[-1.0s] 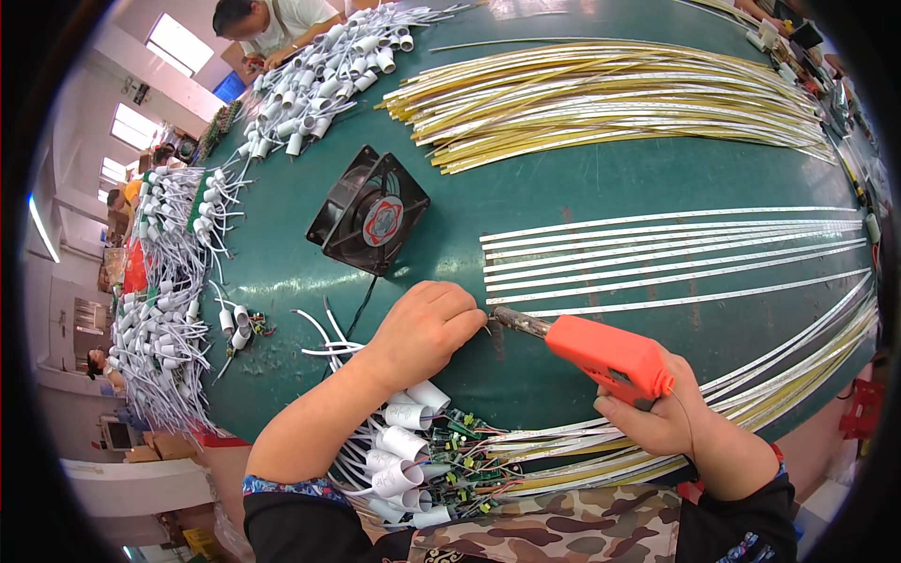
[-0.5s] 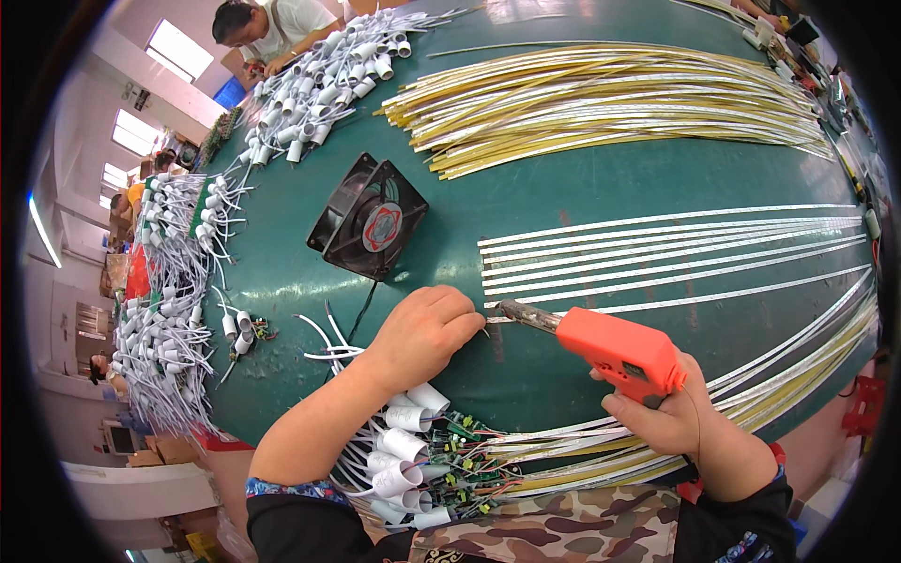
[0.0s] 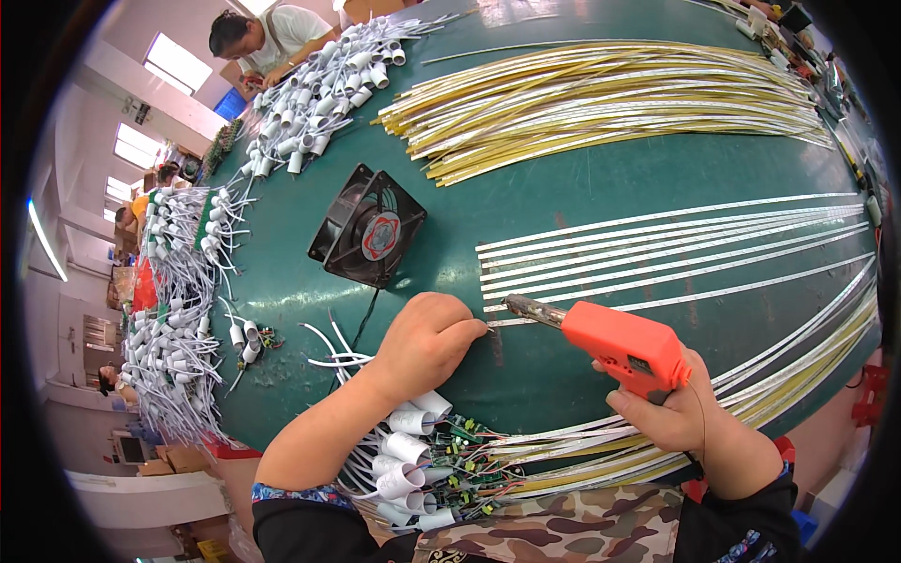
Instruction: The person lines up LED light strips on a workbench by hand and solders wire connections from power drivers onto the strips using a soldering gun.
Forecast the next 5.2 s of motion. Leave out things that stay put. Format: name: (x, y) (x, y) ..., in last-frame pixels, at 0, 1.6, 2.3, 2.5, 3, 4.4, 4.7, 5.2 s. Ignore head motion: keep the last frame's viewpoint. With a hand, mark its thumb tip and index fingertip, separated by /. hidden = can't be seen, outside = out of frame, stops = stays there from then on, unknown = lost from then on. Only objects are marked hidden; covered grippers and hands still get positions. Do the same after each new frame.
orange soldering gun: (624, 345) (609, 365) (605, 370) (610, 367) (619, 361) (746, 290) (741, 286) (698, 297)
power driver with white cap and cable: (418, 358) (391, 351) (390, 352) (390, 351) (389, 351) hidden hidden hidden
power driver with white cap and cable: (259, 334) (259, 334) (259, 334) (259, 334) (259, 334) (247, 349) (248, 344) (386, 384)
left hand: (466, 338)/(479, 329) (477, 341)/(483, 331) (477, 341)/(484, 330) (476, 341)/(484, 330) (475, 342)/(484, 331) (252, 341)/(254, 320) (260, 348)/(256, 331) (421, 396)/(405, 349)
right hand: (612, 400)/(617, 340) (603, 417)/(603, 353) (600, 417)/(596, 360) (603, 418)/(600, 358) (610, 410)/(614, 343) (725, 350)/(726, 292) (718, 348)/(718, 287) (639, 382)/(642, 308)

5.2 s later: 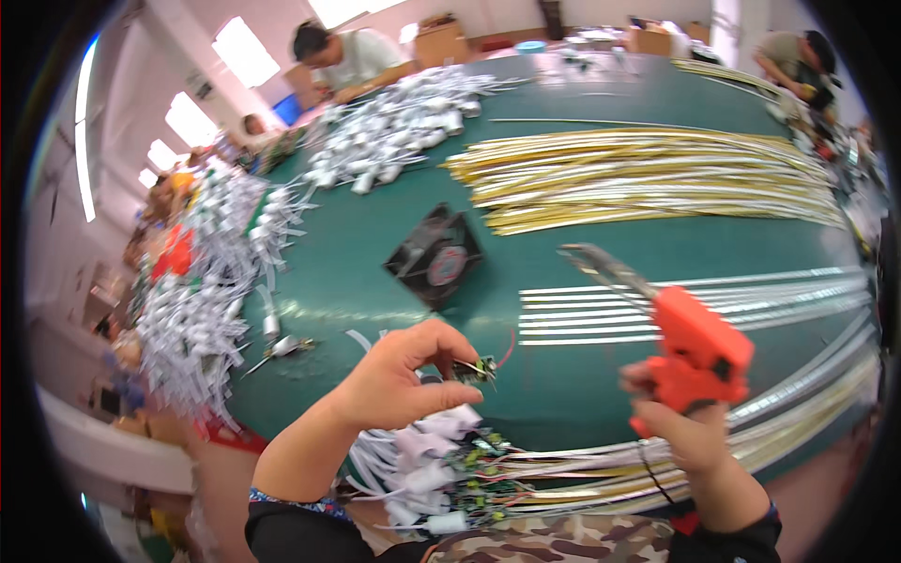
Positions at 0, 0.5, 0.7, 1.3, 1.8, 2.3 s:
orange soldering gun: (697, 345) (646, 358) (632, 363) (693, 336) (741, 318) (751, 318)
power driver with white cap and cable: (462, 370) (593, 388) (593, 394) (601, 387) (580, 366) (480, 352)
left hand: (472, 395)/(467, 355) (605, 412)/(589, 366) (602, 417)/(590, 355) (603, 413)/(605, 365) (585, 384)/(585, 373) (480, 354)/(493, 346)
right hand: (645, 408)/(653, 351) (605, 411)/(631, 337) (600, 408)/(623, 339) (624, 387)/(635, 367) (675, 362)/(683, 351) (686, 372)/(693, 345)

